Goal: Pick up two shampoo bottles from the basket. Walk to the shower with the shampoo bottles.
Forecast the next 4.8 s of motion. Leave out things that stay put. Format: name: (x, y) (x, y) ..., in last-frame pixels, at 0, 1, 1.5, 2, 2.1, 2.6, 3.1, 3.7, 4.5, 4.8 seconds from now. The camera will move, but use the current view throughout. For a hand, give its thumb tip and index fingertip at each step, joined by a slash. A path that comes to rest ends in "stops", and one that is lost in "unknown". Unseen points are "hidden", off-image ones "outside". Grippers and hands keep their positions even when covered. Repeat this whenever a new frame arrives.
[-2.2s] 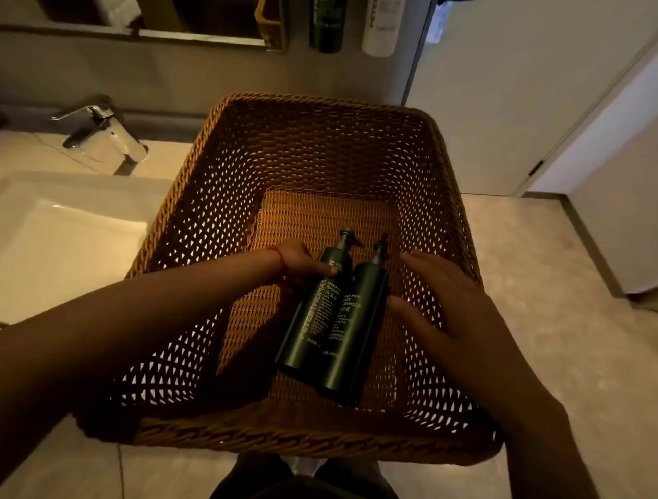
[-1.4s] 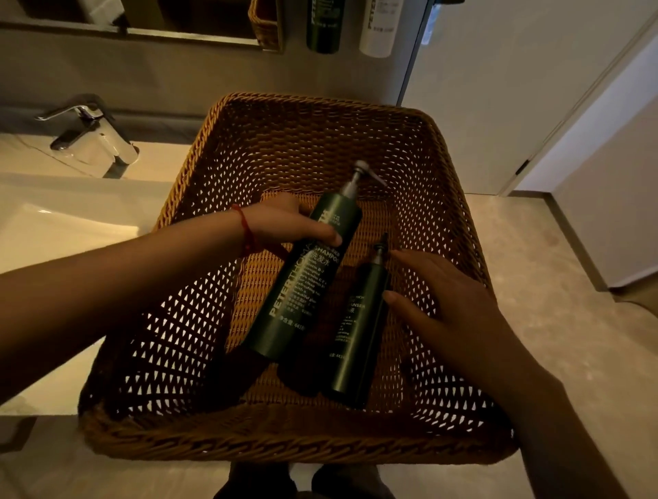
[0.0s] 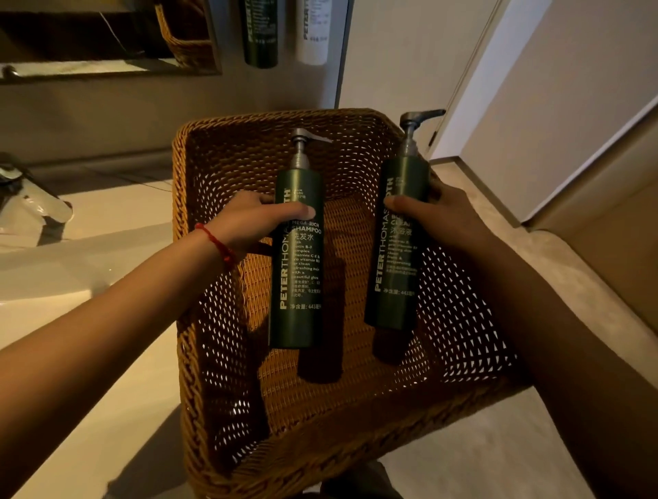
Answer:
dark green shampoo pump bottle: (296, 255) outside hidden hidden hidden hidden hidden hidden hidden hidden
dark green body cleanser pump bottle: (398, 240) outside hidden hidden hidden hidden hidden hidden hidden hidden
left hand: (313, 215)/(303, 213) (414, 462)/(339, 402) unknown
right hand: (386, 195)/(398, 178) (562, 278)/(464, 248) unknown

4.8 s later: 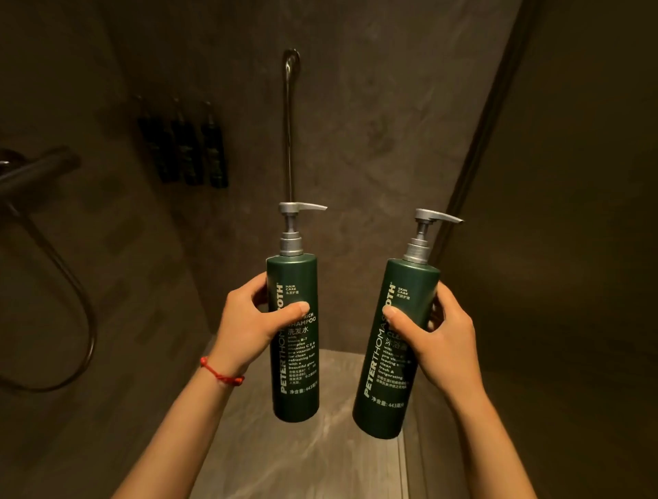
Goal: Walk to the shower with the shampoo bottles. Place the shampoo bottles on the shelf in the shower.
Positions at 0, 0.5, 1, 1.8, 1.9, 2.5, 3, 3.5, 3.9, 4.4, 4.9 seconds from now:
dark green shampoo pump bottle: (294, 333) (219, 246) (112, 259) outside outside hidden outside outside outside outside hidden
dark green body cleanser pump bottle: (396, 343) (294, 228) (174, 205) outside outside outside outside outside outside outside outside
left hand: (308, 306)/(300, 275) (224, 231)/(212, 210) (100, 243)/(67, 225) outside outside unknown
right hand: (383, 313)/(407, 280) (281, 212)/(290, 189) (154, 197)/(137, 170) outside outside outside outside outside outside outside outside

